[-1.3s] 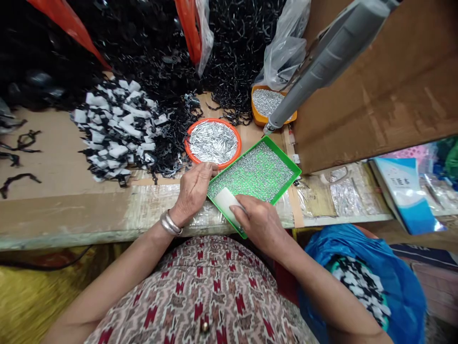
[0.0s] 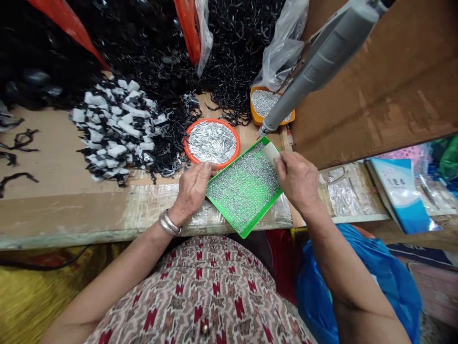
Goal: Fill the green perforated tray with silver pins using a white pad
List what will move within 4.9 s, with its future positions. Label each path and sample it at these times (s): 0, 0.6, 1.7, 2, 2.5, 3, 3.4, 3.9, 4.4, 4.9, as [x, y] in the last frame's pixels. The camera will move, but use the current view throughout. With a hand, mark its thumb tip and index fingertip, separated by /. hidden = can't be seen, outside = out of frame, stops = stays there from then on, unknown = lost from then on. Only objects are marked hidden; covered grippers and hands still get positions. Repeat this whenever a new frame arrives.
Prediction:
white pad: [272, 153] [223, 187] [239, 180] [274, 166] [228, 202] [261, 177] [231, 202] [268, 148] [223, 188] [225, 188]
right hand: [277, 160]/[276, 164] [230, 190]/[232, 198] [245, 181]/[246, 188] [276, 172]/[276, 177] [235, 208]/[239, 216] [266, 184]/[268, 191] [240, 208]/[243, 215] [274, 155]/[271, 160] [227, 194]/[229, 205] [231, 191]/[235, 201]

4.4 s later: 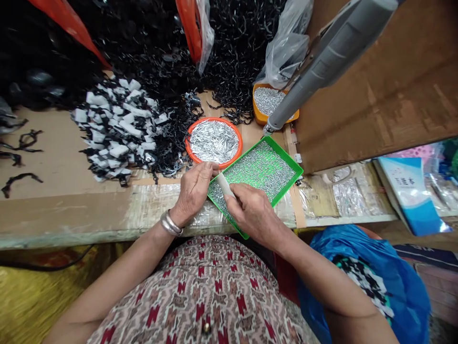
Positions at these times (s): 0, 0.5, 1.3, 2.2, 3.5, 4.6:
white pad: [225, 188] [227, 188] [221, 193] [229, 192] [251, 166] [245, 170]
right hand: [230, 195]/[232, 206] [233, 192]/[238, 202] [230, 198]/[234, 208] [234, 198]/[240, 208] [253, 172]/[254, 177] [250, 178]/[249, 184]

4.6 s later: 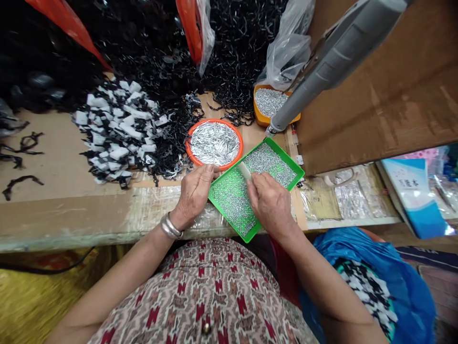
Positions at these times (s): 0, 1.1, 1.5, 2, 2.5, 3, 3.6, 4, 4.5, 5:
white pad: [245, 172] [242, 180] [255, 178] [270, 191] [268, 190] [267, 191] [267, 192] [267, 192] [228, 202] [285, 153]
left hand: [212, 166]/[223, 173] [212, 166]/[222, 174] [220, 174]/[224, 173] [235, 172]/[230, 182] [234, 171]/[232, 180] [235, 174]/[232, 183] [234, 173]/[233, 185] [232, 171]/[239, 176] [213, 186]/[219, 181] [213, 184]/[215, 185]
right hand: [251, 181]/[249, 186] [248, 186]/[251, 198] [260, 184]/[256, 187] [274, 199]/[271, 197] [270, 199]/[268, 198] [270, 199]/[267, 199] [270, 200]/[267, 200] [270, 200]/[267, 200] [238, 206]/[241, 217] [290, 160]/[291, 168]

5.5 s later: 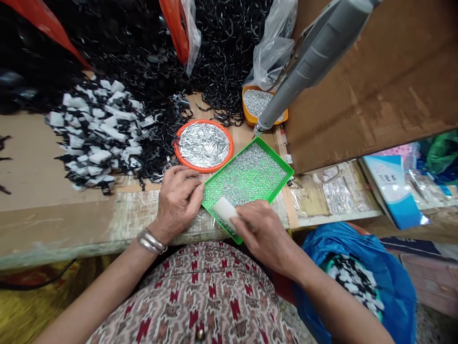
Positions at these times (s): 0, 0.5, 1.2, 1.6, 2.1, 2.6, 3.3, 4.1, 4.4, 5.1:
white pad: [225, 211] [264, 147] [239, 175] [260, 145] [257, 153] [264, 144] [261, 146] [270, 150] [273, 159] [265, 150]
right hand: [234, 215]/[241, 229] [270, 153]/[268, 158] [245, 179]/[251, 189] [266, 151]/[266, 159] [263, 159]/[268, 170] [271, 149]/[271, 157] [267, 153]/[270, 162] [276, 157]/[276, 165] [278, 166]/[282, 175] [273, 156]/[271, 161]

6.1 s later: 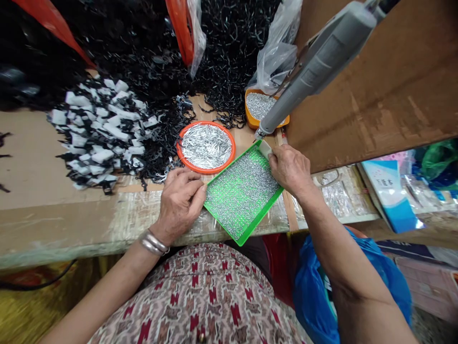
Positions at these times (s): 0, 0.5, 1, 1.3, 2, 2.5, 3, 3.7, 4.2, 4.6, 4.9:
white pad: [266, 149] [263, 150] [267, 147] [267, 149] [265, 150] [259, 154] [274, 162] [279, 161] [279, 154] [263, 171] [272, 160]
right hand: [273, 154]/[270, 160] [271, 155]/[269, 160] [275, 153]/[272, 160] [273, 155]/[271, 160] [272, 157]/[270, 162] [265, 158]/[264, 165] [279, 169]/[280, 178] [285, 167]/[284, 177] [285, 159]/[282, 165] [273, 173]/[273, 181] [280, 164]/[279, 171]

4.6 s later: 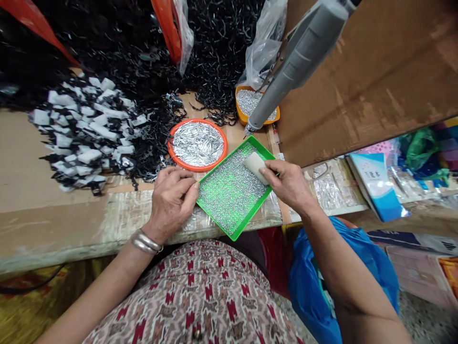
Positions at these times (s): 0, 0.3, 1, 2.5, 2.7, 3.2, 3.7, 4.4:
white pad: [255, 166] [264, 155] [269, 152] [258, 203] [262, 201] [256, 210] [269, 200] [250, 203]
green perforated tray: [240, 184] [240, 184] [240, 184] [239, 185] [239, 184] [239, 188] [246, 186] [230, 189]
left hand: [198, 185]/[201, 185] [198, 184]/[201, 186] [197, 184]/[200, 185] [204, 201]/[195, 192] [207, 198]/[199, 192] [194, 199]/[192, 204] [197, 191]/[190, 211] [180, 182]/[169, 202]
right hand: [265, 168]/[266, 176] [272, 159]/[271, 166] [277, 158]/[276, 163] [260, 212]/[260, 203] [265, 209]/[265, 199] [258, 218]/[258, 209] [272, 210]/[271, 197] [258, 212]/[253, 201]

